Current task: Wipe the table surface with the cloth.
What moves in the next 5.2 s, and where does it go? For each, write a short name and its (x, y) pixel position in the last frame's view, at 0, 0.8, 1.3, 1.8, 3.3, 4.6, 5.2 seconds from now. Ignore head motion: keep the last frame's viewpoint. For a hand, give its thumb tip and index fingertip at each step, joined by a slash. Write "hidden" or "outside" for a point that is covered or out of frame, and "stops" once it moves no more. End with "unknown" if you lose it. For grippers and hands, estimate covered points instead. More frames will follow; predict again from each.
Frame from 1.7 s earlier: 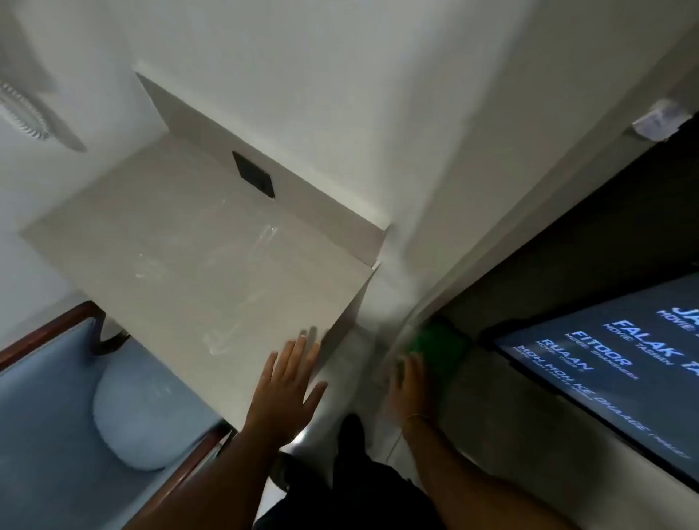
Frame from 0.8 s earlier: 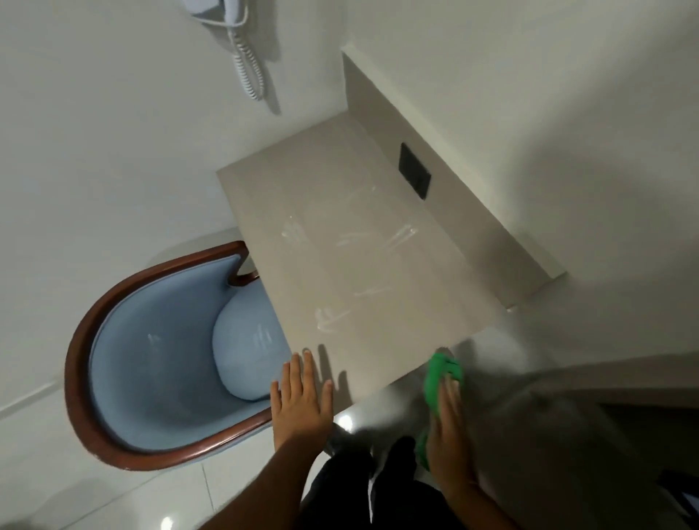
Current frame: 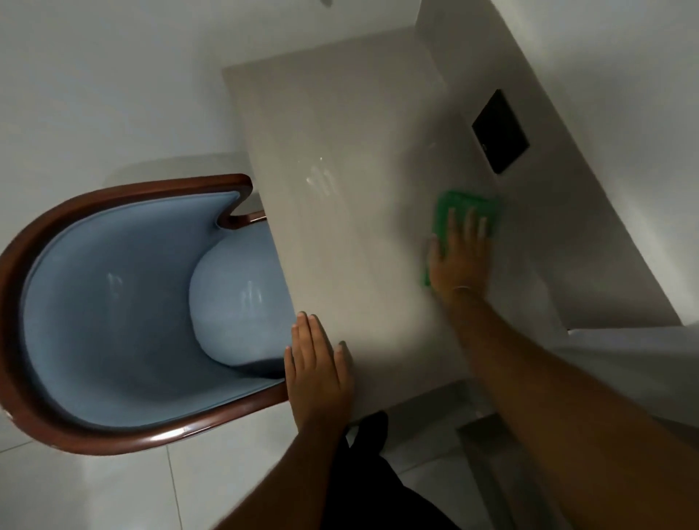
green cleaning cloth: (461, 227) (471, 267) (507, 270) (348, 165) (317, 76) (365, 167) (531, 308)
left hand: (335, 347)/(311, 319) (326, 329)/(301, 304) (312, 273)/(287, 254) (294, 208)/(268, 192) (289, 167)/(274, 142) unknown
right hand: (436, 243)/(457, 219) (452, 285)/(465, 256) (487, 279)/(507, 259) (332, 193)/(332, 164) (307, 103)/(302, 79) (343, 199)/(349, 168) (500, 314)/(535, 299)

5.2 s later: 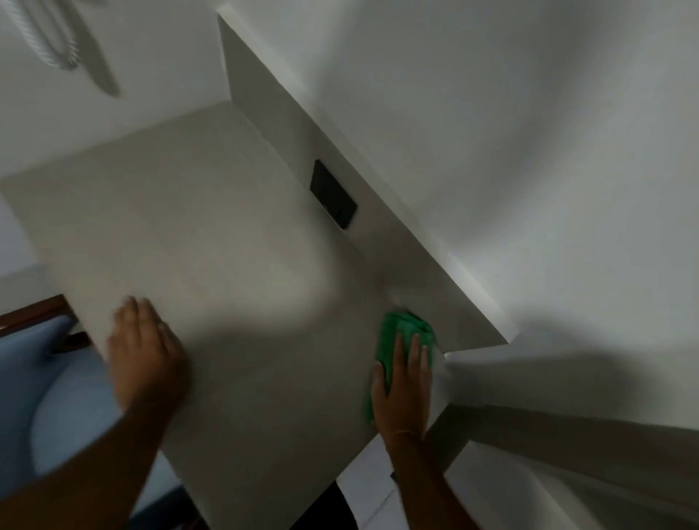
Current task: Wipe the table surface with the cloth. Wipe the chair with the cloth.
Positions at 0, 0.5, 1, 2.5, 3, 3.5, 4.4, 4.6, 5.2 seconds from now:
green cleaning cloth: (402, 350) (294, 389) outside outside outside outside (59, 473) (100, 391) (85, 478)
left hand: (161, 327)/(143, 303) (156, 481)/(129, 436) outside outside outside outside outside outside outside
right hand: (379, 364)/(405, 337) (287, 426)/(286, 389) outside outside outside outside (61, 512)/(39, 493) (92, 417)/(91, 388) (84, 523)/(61, 509)

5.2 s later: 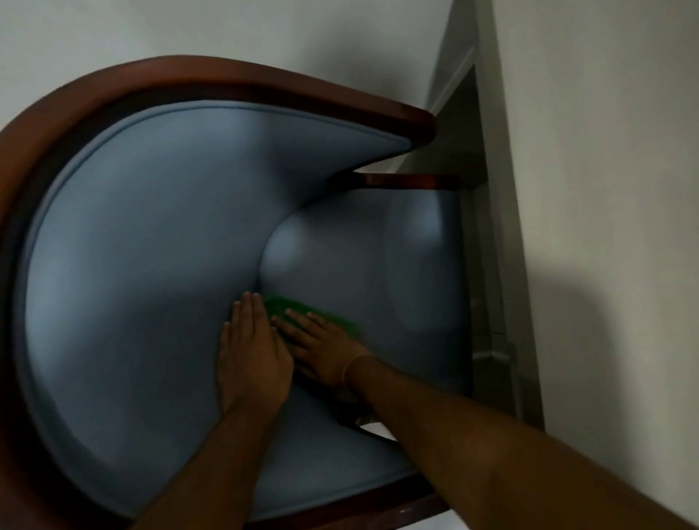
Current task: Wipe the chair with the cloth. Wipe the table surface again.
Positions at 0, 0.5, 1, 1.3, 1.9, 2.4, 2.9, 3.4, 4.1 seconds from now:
green cleaning cloth: (309, 322) (421, 269) (290, 275) (379, 217) (413, 301) hidden hidden outside outside
left hand: (266, 334)/(245, 295) (272, 347)/(251, 297) (276, 343)/(259, 297) (270, 339)/(255, 295) (324, 404)/(322, 336) unknown
right hand: (296, 365)/(279, 336) (391, 282)/(413, 258) (280, 311)/(272, 279) (362, 236)/(372, 211) (418, 331)/(433, 283) unknown

